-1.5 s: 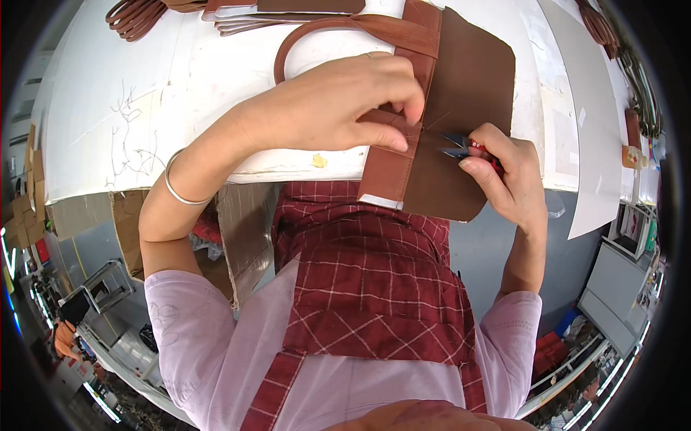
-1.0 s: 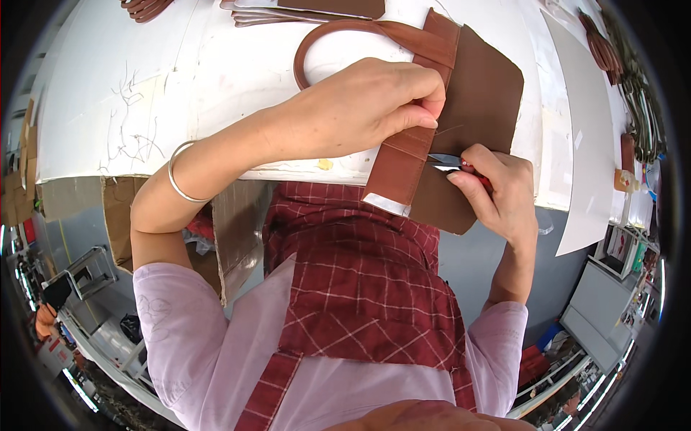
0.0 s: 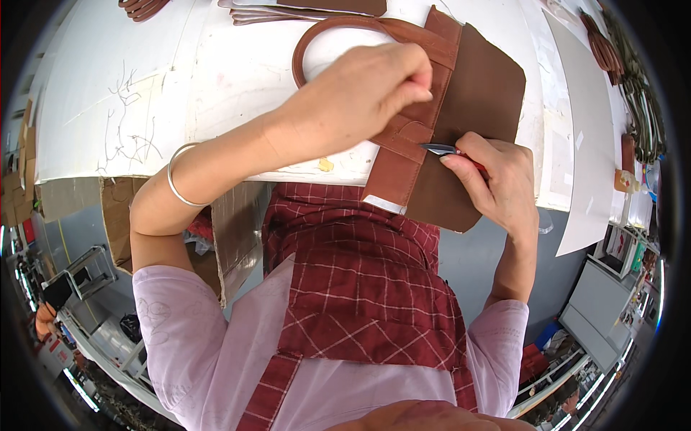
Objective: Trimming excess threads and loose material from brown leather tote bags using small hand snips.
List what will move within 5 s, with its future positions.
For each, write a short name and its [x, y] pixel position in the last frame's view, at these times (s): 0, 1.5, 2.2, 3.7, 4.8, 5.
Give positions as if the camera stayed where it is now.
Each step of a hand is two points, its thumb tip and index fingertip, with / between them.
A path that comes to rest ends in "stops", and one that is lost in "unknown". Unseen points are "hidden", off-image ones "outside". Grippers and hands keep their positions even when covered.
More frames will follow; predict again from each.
red-handled thread snips: [457, 153] [444, 135] [453, 136] [434, 141] [493, 83] [480, 72]
left hand: [426, 94]/[408, 83] [410, 99]/[404, 93] [407, 120]/[397, 112] [417, 99]/[404, 98] [439, 49]/[433, 43] [443, 47]/[434, 37]
right hand: [441, 157]/[463, 161] [430, 140]/[457, 144] [437, 145]/[461, 145] [422, 147]/[450, 153] [486, 85]/[497, 94] [472, 74]/[489, 86]

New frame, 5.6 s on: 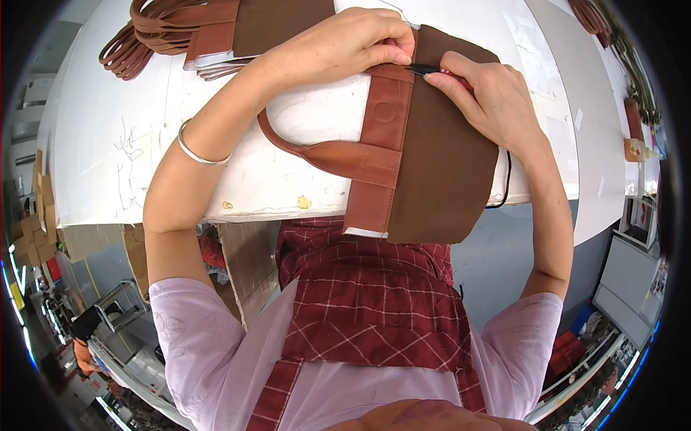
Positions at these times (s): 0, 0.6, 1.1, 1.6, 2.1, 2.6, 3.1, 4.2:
red-handled thread snips: [441, 72] [448, 65] [437, 75] [420, 68] [427, 64] [345, 162] outside outside
brown leather tote panel with dark lining: [419, 138] [419, 138] [421, 138] [421, 139] [423, 137] [427, 119] outside outside
stack of dark-lined brown tote panels: [243, 32] [243, 32] [243, 32] [243, 32] [243, 32] [243, 32] [243, 32] [257, 15]
left hand: [403, 60]/[394, 53] [389, 55]/[373, 50] [395, 37]/[379, 35] [397, 40]/[383, 43] outside [113, 226]/[97, 218] [135, 196]/[117, 180] [249, 63]/[244, 17]
right hand: [432, 76]/[458, 82] [437, 70]/[451, 76] [427, 82]/[451, 85] [410, 75]/[436, 75] [412, 79]/[436, 74] [354, 168]/[369, 141] outside outside

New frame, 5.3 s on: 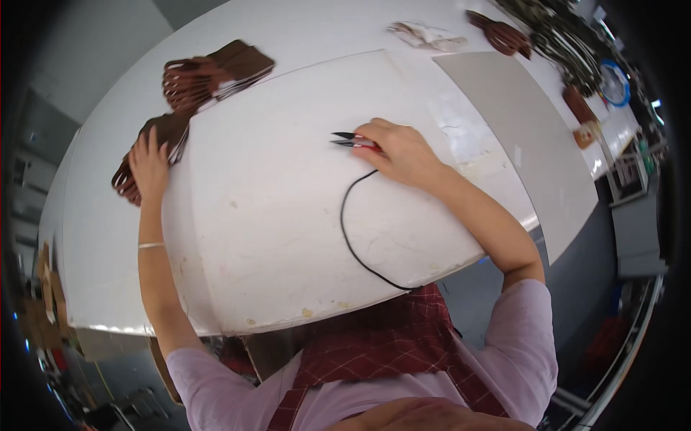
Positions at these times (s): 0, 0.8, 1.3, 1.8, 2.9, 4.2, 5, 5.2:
red-handled thread snips: [361, 141] [371, 159] [371, 159] [371, 159] [378, 147] [432, 248] [416, 240] [414, 242]
stack of reddish-brown leather tote panels: [500, 34] [500, 34] [505, 38] [511, 26] [275, 235] [330, 269] stops
brown leather tote panel with yellow sticker: hidden hidden hidden hidden [275, 235] [338, 265] stops
left hand: [171, 139]/[161, 121] [271, 166]/[264, 133] [269, 170]/[261, 138] [268, 171]/[261, 137] [210, 207]/[191, 185] [368, 240]/[364, 238] [376, 252]/[371, 250] [376, 254]/[369, 252]
right hand: [364, 153]/[366, 139] [496, 51]/[508, 33] [502, 39]/[517, 28] [504, 32]/[518, 24] [386, 157]/[387, 130] [416, 260]/[432, 240] [405, 256]/[431, 250] [406, 257]/[433, 258]

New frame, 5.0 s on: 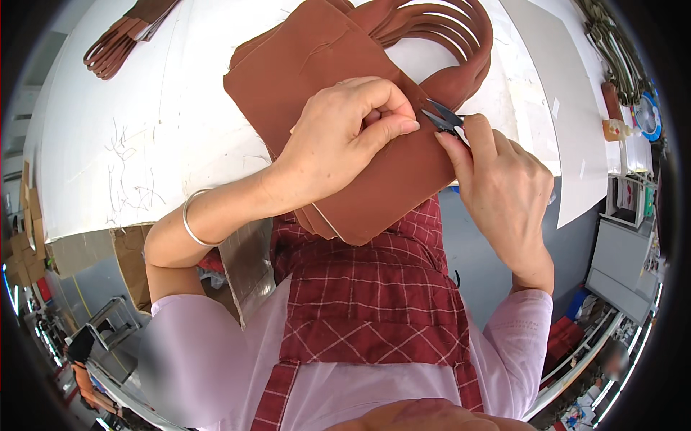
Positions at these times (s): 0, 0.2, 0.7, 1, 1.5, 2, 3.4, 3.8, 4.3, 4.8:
red-handled thread snips: [453, 124] [450, 127] [446, 138] [436, 134] [435, 138] [460, 51] [383, 33] [371, 44] [368, 45] outside
brown leather tote panel with yellow sticker: [350, 127] [349, 128] [348, 129] [347, 128] [349, 131] [364, 125] [367, 125] [367, 123] [365, 126] [364, 113]
left hand: [407, 122]/[399, 121] [408, 124]/[397, 122] [382, 117]/[376, 107] [388, 127]/[382, 124] [393, 133]/[385, 132] [316, 8]/[315, 18] [330, 21]/[329, 28] [335, 51]/[323, 53] [330, 46]/[325, 56] [111, 242]/[102, 238]
right hand: [440, 138]/[473, 139] [440, 140]/[473, 149] [436, 148]/[471, 156] [427, 146]/[464, 154] [427, 150]/[461, 161] [447, 60]/[474, 57] [384, 47]/[422, 58] [368, 57]/[407, 56] [364, 56]/[403, 57] [476, 0]/outside

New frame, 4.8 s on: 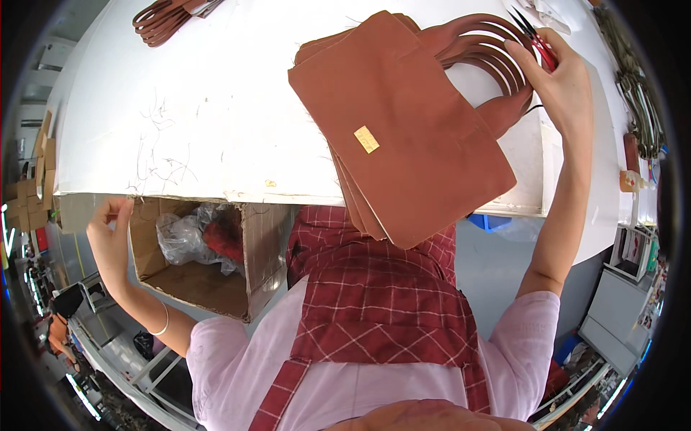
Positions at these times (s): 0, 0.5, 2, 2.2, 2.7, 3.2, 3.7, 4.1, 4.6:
red-handled thread snips: [538, 42] [550, 39] [402, 109] [392, 121] [354, 133] [353, 136] [351, 133] [337, 133] [334, 135]
brown leather tote panel with yellow sticker: [402, 129] [396, 134] [358, 109] stops
left hand: [134, 206]/[126, 200] [511, 111]/[478, 82] [339, 129]/[328, 115] [339, 118]/[329, 113] [329, 103]/[323, 106] [317, 91]/[314, 96] [309, 116]/[303, 113] stops
right hand: [515, 43]/[531, 42] [524, 30]/[527, 33] [392, 122]/[412, 122] [382, 132]/[407, 130] [349, 145]/[382, 138] [350, 148]/[383, 141] [349, 144]/[381, 138] [335, 143]/[366, 135] [333, 145]/[364, 136]

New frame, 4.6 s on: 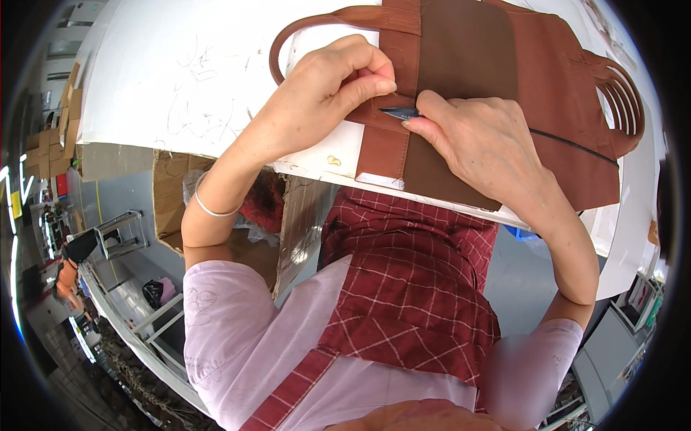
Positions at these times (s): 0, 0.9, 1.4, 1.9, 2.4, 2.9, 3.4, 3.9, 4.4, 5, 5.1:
red-handled thread snips: [412, 113] [473, 14] [452, 35] [447, 33] [425, 24] [430, 27] [535, 32] [430, 30] [421, 30] [414, 30] [419, 25]
brown leather tote panel with yellow sticker: [435, 93] [437, 99] [439, 101] [443, 103] [445, 106] [446, 107] [436, 97] stops
left hand: [386, 84]/[378, 83] [428, 25]/[386, 19] [421, 1]/[411, 9] [426, 1]/[423, 6] outside outside outside [382, 22]/[397, 8] [387, 17]/[380, 12] [383, 8]/[379, 8] outside
right hand: [411, 125]/[442, 122] [472, 17]/[492, 49] [450, 41]/[479, 52] [446, 37]/[475, 50] [425, 28]/[455, 41] [431, 28]/[454, 41] [536, 37]/[541, 45] [429, 34]/[455, 45] [421, 35]/[448, 43] [416, 33]/[443, 43] [420, 27]/[440, 41]

